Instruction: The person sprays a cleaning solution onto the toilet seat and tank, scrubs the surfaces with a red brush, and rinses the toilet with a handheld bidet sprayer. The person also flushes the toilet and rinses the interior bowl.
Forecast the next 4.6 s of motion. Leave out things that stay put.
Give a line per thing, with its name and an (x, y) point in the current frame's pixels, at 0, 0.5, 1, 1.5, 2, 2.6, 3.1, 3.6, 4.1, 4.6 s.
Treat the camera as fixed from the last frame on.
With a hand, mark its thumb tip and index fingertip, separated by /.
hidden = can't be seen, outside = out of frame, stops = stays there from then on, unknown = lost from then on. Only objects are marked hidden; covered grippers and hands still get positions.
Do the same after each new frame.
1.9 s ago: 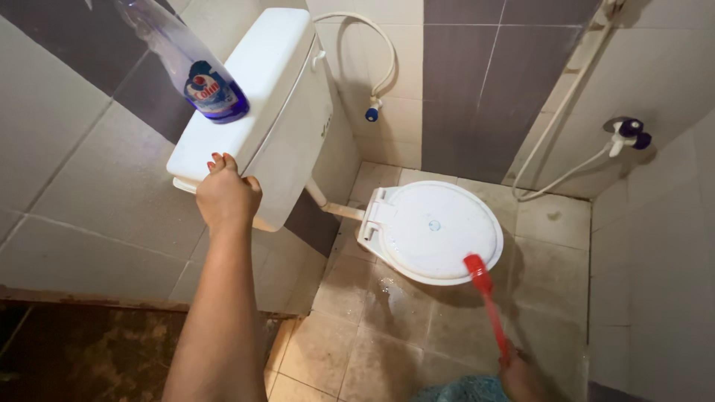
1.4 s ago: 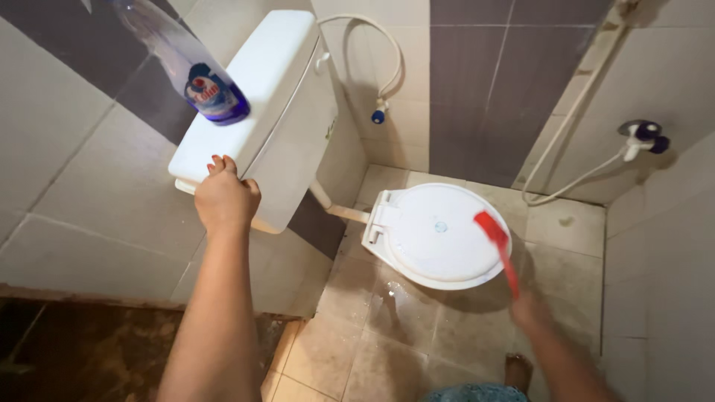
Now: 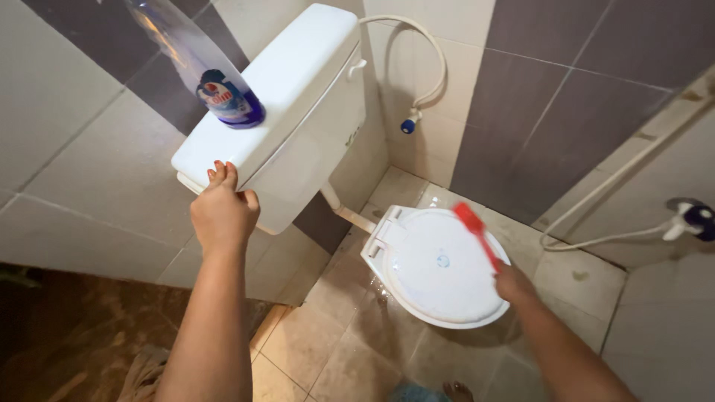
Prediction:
red toilet brush: (485, 242) (468, 238) (415, 283) (425, 310) (458, 349) (438, 349) (487, 343) (465, 290) (468, 253) (497, 311)
right hand: (491, 272)/(491, 258) (473, 267)/(475, 255) (444, 313)/(437, 293) (463, 346)/(453, 320) (502, 394)/(487, 362) (477, 400)/(468, 368) (520, 386)/(517, 360) (493, 325)/(497, 315) (489, 287)/(493, 274) (520, 345)/(523, 329)

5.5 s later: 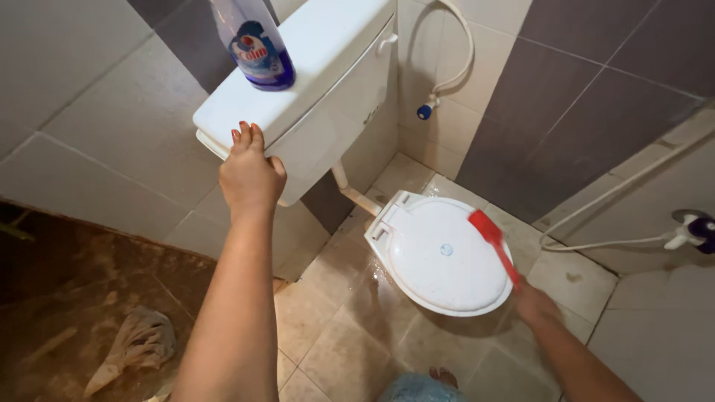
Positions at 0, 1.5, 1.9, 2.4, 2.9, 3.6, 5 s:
red toilet brush: (502, 254) (419, 248) (514, 322) (447, 294) (486, 297) (503, 293) (412, 222)
right hand: (519, 284)/(521, 286) (448, 283)/(442, 264) (549, 367)/(530, 331) (487, 336)/(476, 309) (519, 340)/(519, 318) (526, 319)/(533, 321) (436, 250)/(429, 232)

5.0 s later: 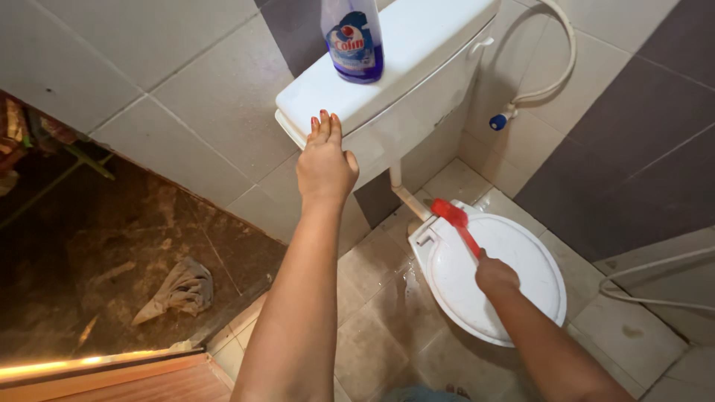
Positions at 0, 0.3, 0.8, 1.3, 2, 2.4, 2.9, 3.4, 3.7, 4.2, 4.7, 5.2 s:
red toilet brush: (466, 237) (467, 270) (476, 250) (467, 233) (440, 216) (438, 206) (419, 191) (419, 209) (453, 201) (431, 183) (427, 179) (427, 210)
right hand: (487, 271)/(483, 251) (497, 307)/(490, 286) (500, 292)/(500, 269) (489, 268)/(487, 251) (458, 227)/(452, 217) (463, 214)/(456, 206) (440, 201)/(439, 196) (440, 216)/(439, 214) (468, 215)/(468, 215) (440, 188)/(443, 193) (442, 187)/(445, 190) (439, 220)/(444, 217)

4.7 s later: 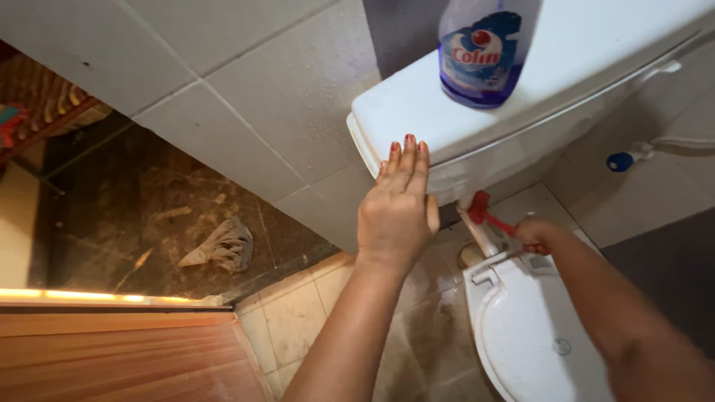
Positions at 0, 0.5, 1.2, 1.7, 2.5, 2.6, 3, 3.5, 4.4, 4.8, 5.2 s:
red toilet brush: (500, 224) (489, 260) (471, 230) (502, 253) (521, 269) (521, 271) (500, 249) (488, 241) (406, 298) (450, 273) (504, 238)
left hand: (422, 196)/(421, 146) (426, 195)/(424, 147) (420, 196)/(420, 151) (420, 199)/(420, 152) (411, 201)/(416, 155) (407, 200)/(414, 155) (391, 195)/(415, 158) (399, 183)/(427, 159) (392, 182)/(423, 161) stops
right hand: (517, 241)/(519, 244) (502, 279)/(508, 276) (492, 250)/(489, 242) (532, 273)/(524, 258) (528, 323)/(541, 310) (514, 339)/(523, 325) (471, 309)/(484, 291) (453, 295)/(471, 280) (391, 363)/(416, 343) (416, 345)/(446, 321) (449, 326)/(481, 304)

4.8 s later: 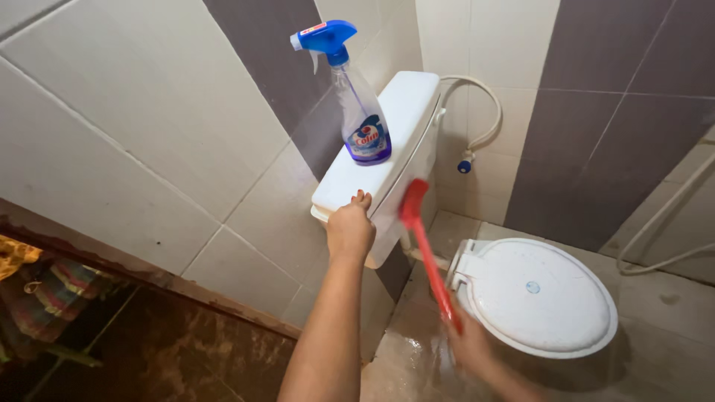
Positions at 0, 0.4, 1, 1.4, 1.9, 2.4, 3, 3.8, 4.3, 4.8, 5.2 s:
red toilet brush: (427, 255) (436, 211) (405, 288) (398, 292) (401, 298) (429, 237) (444, 201) (451, 197) (462, 167) (484, 162) (444, 101)
left hand: (359, 217)/(368, 196) (360, 216)/(367, 196) (352, 208)/(363, 185) (352, 206)/(363, 180) (356, 200)/(365, 182) (353, 209)/(364, 184) (352, 216)/(361, 188) (356, 211)/(365, 183) (354, 212)/(363, 185) (356, 214)/(364, 185) (357, 217)/(362, 189)
right hand: (444, 315)/(447, 286) (450, 281)/(455, 258) (432, 368)/(436, 331) (413, 375)/(415, 340) (412, 355)/(414, 331) (429, 270)/(425, 269) (449, 236)/(450, 225) (469, 234)/(469, 218) (474, 193)/(469, 186) (499, 189)/(496, 177) (492, 117)/(471, 102)

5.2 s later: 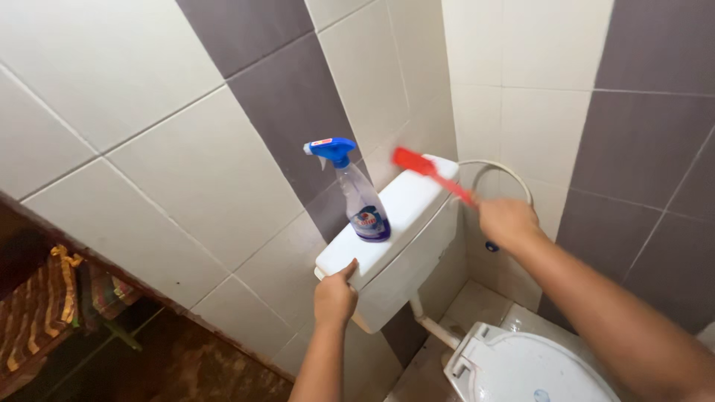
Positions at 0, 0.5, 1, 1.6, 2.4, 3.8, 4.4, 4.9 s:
red toilet brush: (452, 186) (466, 184) (596, 317) outside outside outside outside hidden
white handheld bidet sprayer: outside outside outside outside outside outside outside (596, 304)
left hand: (343, 287)/(355, 260) (343, 287)/(353, 258) (366, 370)/(373, 331) outside/(432, 397) outside outside outside (595, 319)/(586, 302)
right hand: (492, 214)/(475, 193) (489, 213)/(490, 210) (619, 368)/(622, 355) outside outside outside outside (594, 302)/(593, 310)

